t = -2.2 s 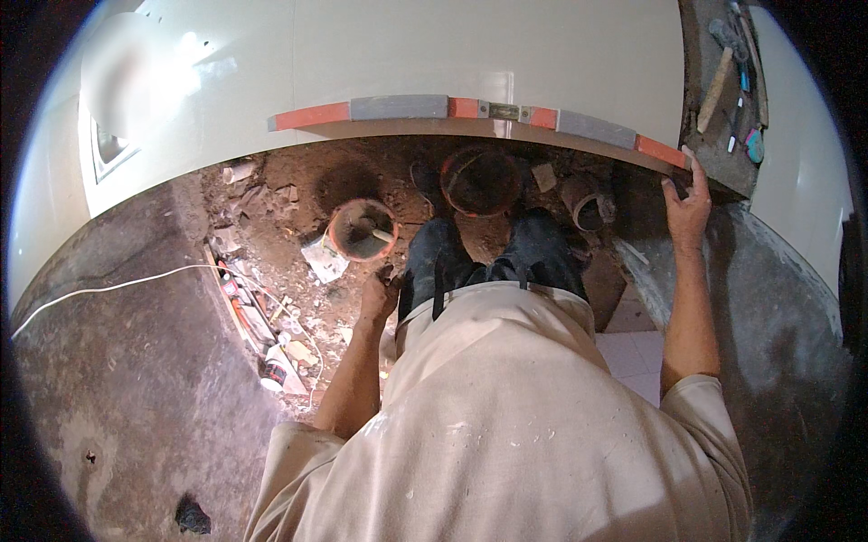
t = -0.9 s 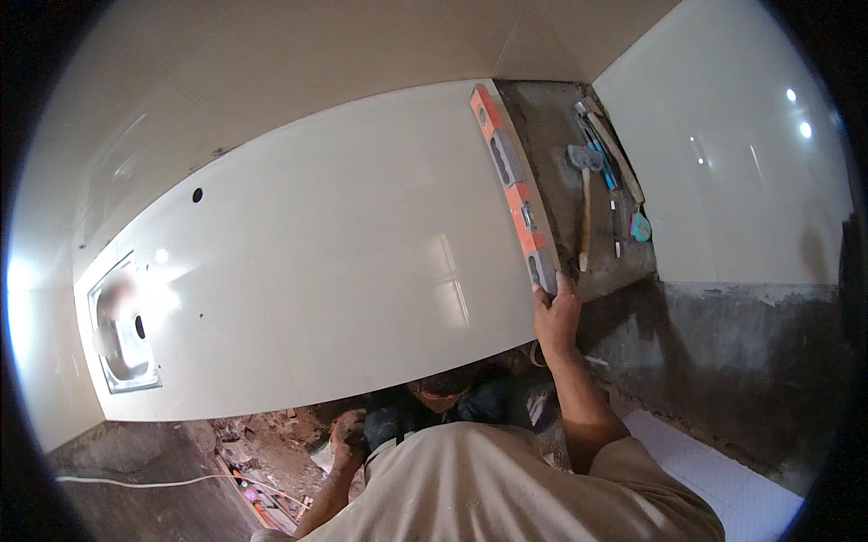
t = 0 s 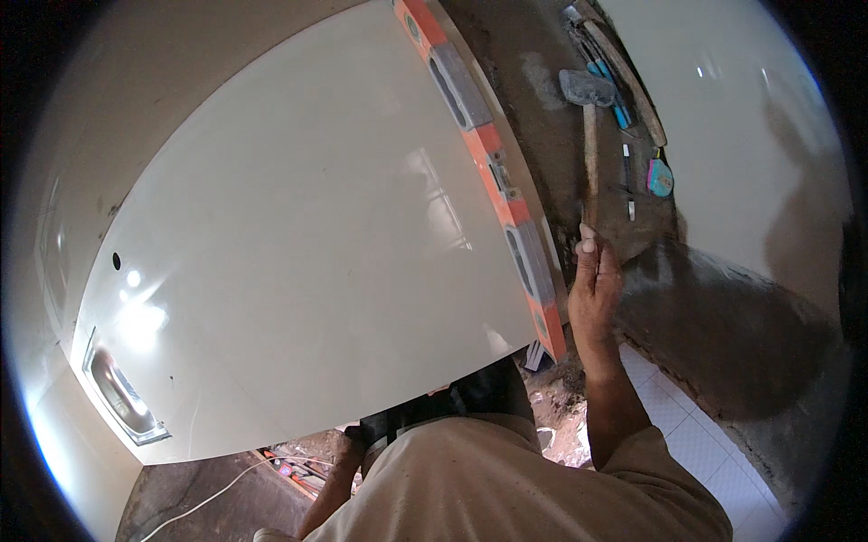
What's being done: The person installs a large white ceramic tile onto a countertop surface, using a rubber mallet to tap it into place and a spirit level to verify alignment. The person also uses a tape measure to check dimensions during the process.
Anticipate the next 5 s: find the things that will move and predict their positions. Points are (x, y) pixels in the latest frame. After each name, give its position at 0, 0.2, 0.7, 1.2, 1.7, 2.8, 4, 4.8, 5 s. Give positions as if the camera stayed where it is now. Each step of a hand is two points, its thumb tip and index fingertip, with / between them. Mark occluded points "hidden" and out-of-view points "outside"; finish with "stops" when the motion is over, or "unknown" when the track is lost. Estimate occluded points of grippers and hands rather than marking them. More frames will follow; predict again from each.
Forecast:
orange and gray spirit level: (499, 176) (499, 176) (499, 176) (481, 182) (238, 117) (134, 194) (119, 216) stops
left hand: (361, 430)/(359, 428) (361, 437)/(360, 434) (363, 441)/(361, 438) (377, 439)/(376, 436) (394, 435)/(395, 433) (390, 440)/(392, 438) (368, 430)/(370, 420) (372, 431)/(375, 427) (371, 433)/(374, 430)
right hand: (587, 242)/(581, 231) (579, 240)/(569, 233) (554, 245)/(553, 229) (516, 246)/(531, 209) (280, 102)/(274, 71) (164, 161)/(149, 145) (248, 212)/(236, 185) (246, 212)/(236, 184) (254, 209)/(238, 184)

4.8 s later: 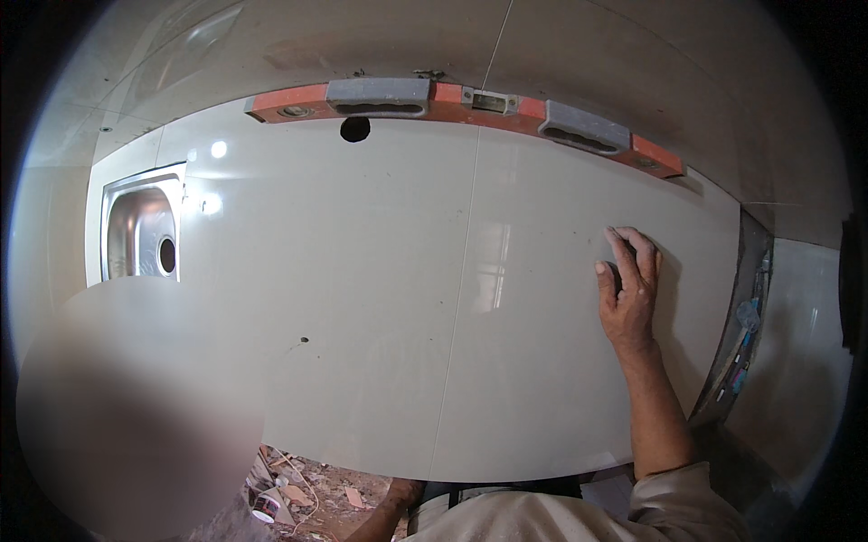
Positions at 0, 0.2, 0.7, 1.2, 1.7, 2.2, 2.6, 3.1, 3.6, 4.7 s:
rubber mallet with wooden handle: (742, 348) (742, 348) (742, 348) (742, 348) (746, 320) (762, 281) (756, 270) (752, 285) (742, 279) (697, 412)
left hand: (424, 473)/(425, 470) (421, 474)/(423, 472) (441, 491)/(442, 493) (596, 340)/(612, 280) (584, 316)/(586, 224) (586, 317)/(590, 227) (589, 316)/(590, 226) (589, 315)/(592, 228) (583, 315)/(589, 226) (577, 292)/(585, 223)
right hand: (603, 263)/(610, 233) (606, 265)/(610, 234) (635, 326)/(643, 301) (707, 355)/(722, 347) (724, 340)/(734, 320) (730, 303)/(745, 279) (720, 297)/(733, 271) (718, 308)/(736, 284) (714, 303)/(732, 274) (688, 442)/(697, 420)

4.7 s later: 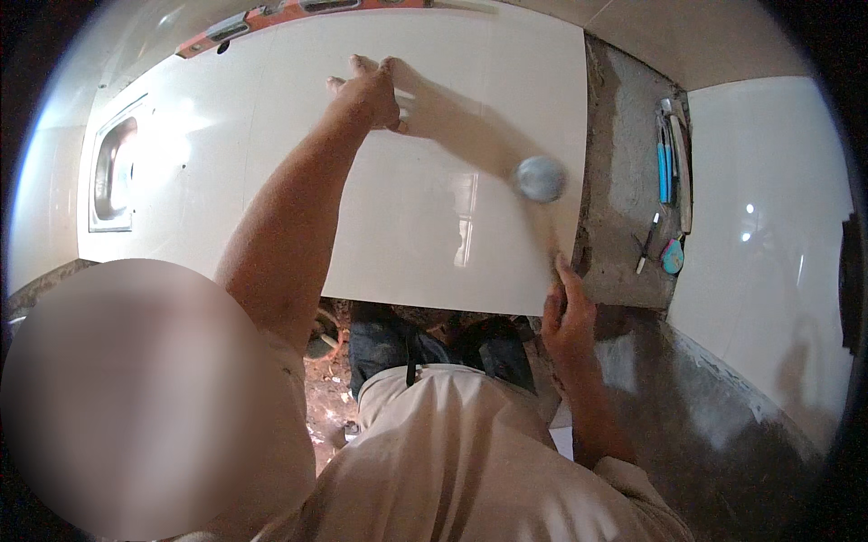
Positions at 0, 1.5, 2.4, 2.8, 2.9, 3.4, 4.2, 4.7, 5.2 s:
rubber mallet with wooden handle: (551, 228) (516, 59) (372, 187) (307, 259) (306, 264) (317, 169) (342, 127) (347, 158) (353, 160)
left hand: (398, 125)/(391, 66) (405, 127)/(391, 59) (263, 211)/(270, 142) (267, 213)/(277, 153) (269, 211)/(278, 151) (267, 220)/(271, 140) (264, 227)/(267, 150) (263, 220)/(273, 150) (266, 174)/(274, 121)
right hand: (562, 289)/(573, 260) (539, 104)/(541, 73) (402, 246)/(413, 212) (358, 298)/(346, 265) (360, 303)/(346, 273) (348, 217)/(362, 181) (391, 182)/(391, 145) (386, 196)/(394, 168) (387, 195)/(401, 167)

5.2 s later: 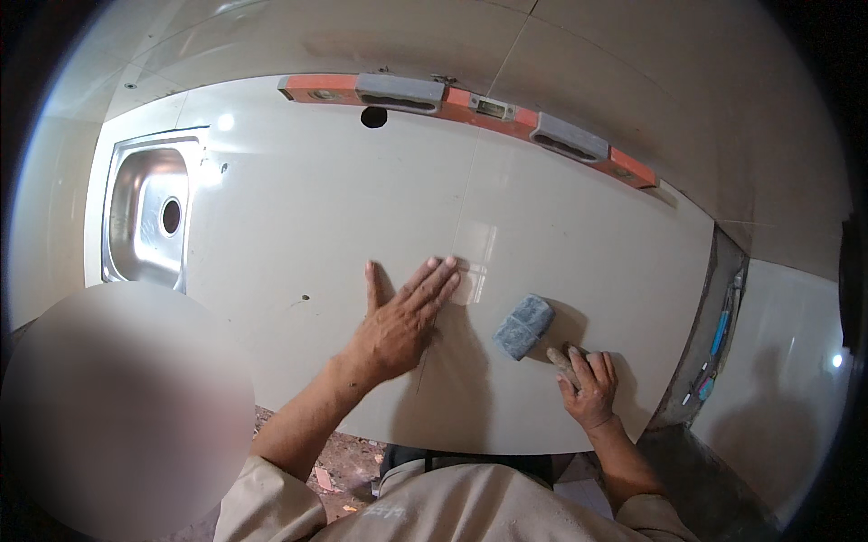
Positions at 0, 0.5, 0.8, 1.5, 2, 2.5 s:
rubber mallet with wooden handle: (555, 356) (550, 349) (589, 340) (604, 350) stops
left hand: (432, 334)/(454, 275) (441, 278)/(464, 197) (502, 262)/(476, 181) (531, 264)/(489, 189) (542, 267)/(496, 196) unknown
right hand: (560, 375)/(573, 350) (562, 373)/(570, 347) (584, 367)/(594, 344) (632, 186)/(650, 169) (649, 186)/(659, 177) (653, 187)/(661, 179)

